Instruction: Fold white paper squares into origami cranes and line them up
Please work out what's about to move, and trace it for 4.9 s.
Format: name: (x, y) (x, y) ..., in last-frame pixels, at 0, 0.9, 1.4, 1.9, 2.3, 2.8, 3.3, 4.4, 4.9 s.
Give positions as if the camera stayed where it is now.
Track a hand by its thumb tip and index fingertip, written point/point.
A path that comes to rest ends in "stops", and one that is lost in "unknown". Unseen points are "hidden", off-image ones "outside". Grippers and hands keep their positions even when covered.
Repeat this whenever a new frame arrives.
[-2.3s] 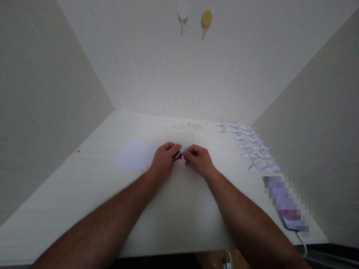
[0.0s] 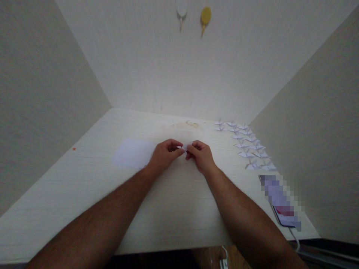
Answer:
white origami crane: (183, 149) (183, 148) (181, 149) (182, 150) (183, 149) (182, 161) (183, 166) (185, 163) (180, 156)
left hand: (185, 151)/(182, 147) (181, 150)/(181, 146) (183, 150)/(183, 146) (184, 151)/(184, 148) (182, 150)/(181, 147) (181, 162)/(177, 163) (175, 166)/(174, 168) (174, 167)/(172, 172) (176, 161)/(170, 166)
right hand: (186, 146)/(190, 150) (187, 147)/(189, 151) (181, 151)/(186, 149) (184, 150)/(185, 151) (188, 145)/(187, 148) (190, 159)/(191, 161) (192, 163)/(195, 166) (193, 156)/(197, 163) (199, 151)/(197, 152)

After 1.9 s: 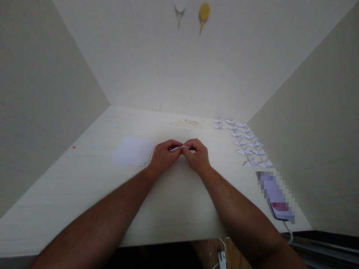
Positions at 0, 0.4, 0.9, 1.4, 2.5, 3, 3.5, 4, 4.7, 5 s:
white origami crane: (182, 147) (182, 147) (182, 158) (182, 163) (184, 160) (180, 154) (181, 155) (181, 156) (180, 164) (179, 160)
left hand: (183, 148)/(183, 146) (181, 147)/(180, 145) (180, 159)/(176, 161) (174, 163)/(173, 165) (174, 164)/(172, 169) (175, 158)/(169, 163) (177, 161)/(173, 166) (178, 162)/(174, 166) (178, 160)/(175, 161) (179, 159)/(177, 156)
right hand: (184, 147)/(184, 149) (187, 143)/(187, 146) (189, 156)/(191, 158) (191, 160)/(194, 163) (192, 153)/(196, 160) (198, 148)/(196, 149) (186, 156)/(187, 156) (186, 156)/(186, 157) (185, 161)/(181, 161) (181, 160)/(182, 159)

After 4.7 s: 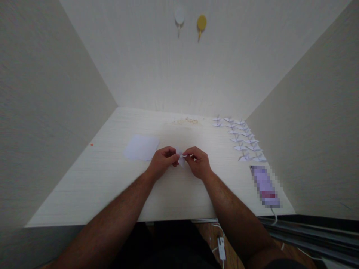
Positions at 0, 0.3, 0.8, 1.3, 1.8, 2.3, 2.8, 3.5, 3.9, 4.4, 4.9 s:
white origami crane: (182, 158) (181, 156) (181, 157) (181, 156) (181, 156) (181, 155) (181, 154) (181, 153) (179, 145) (183, 150) (209, 137)
left hand: (180, 155)/(177, 156) (181, 155)/(179, 152) (183, 157)/(180, 155) (181, 158)/(178, 156) (181, 156)/(178, 154) (179, 154)/(176, 152) (178, 153)/(175, 156) (176, 154)/(174, 157) (175, 148)/(171, 152) (179, 151)/(178, 153) (179, 151)/(177, 154)
right hand: (186, 156)/(183, 156) (182, 155)/(184, 155) (182, 157)/(183, 155) (182, 157)/(183, 157) (183, 156)/(185, 153) (184, 154)/(186, 158) (189, 151)/(190, 155) (189, 151)/(190, 156) (188, 152)/(192, 150) (188, 151)/(189, 154) (214, 139)/(213, 143)

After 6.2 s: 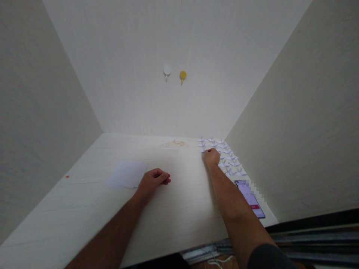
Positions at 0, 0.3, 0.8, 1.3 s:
right hand: (208, 151)/(207, 152) (208, 152)/(207, 152) (209, 154)/(209, 155) (193, 158)/(192, 161)

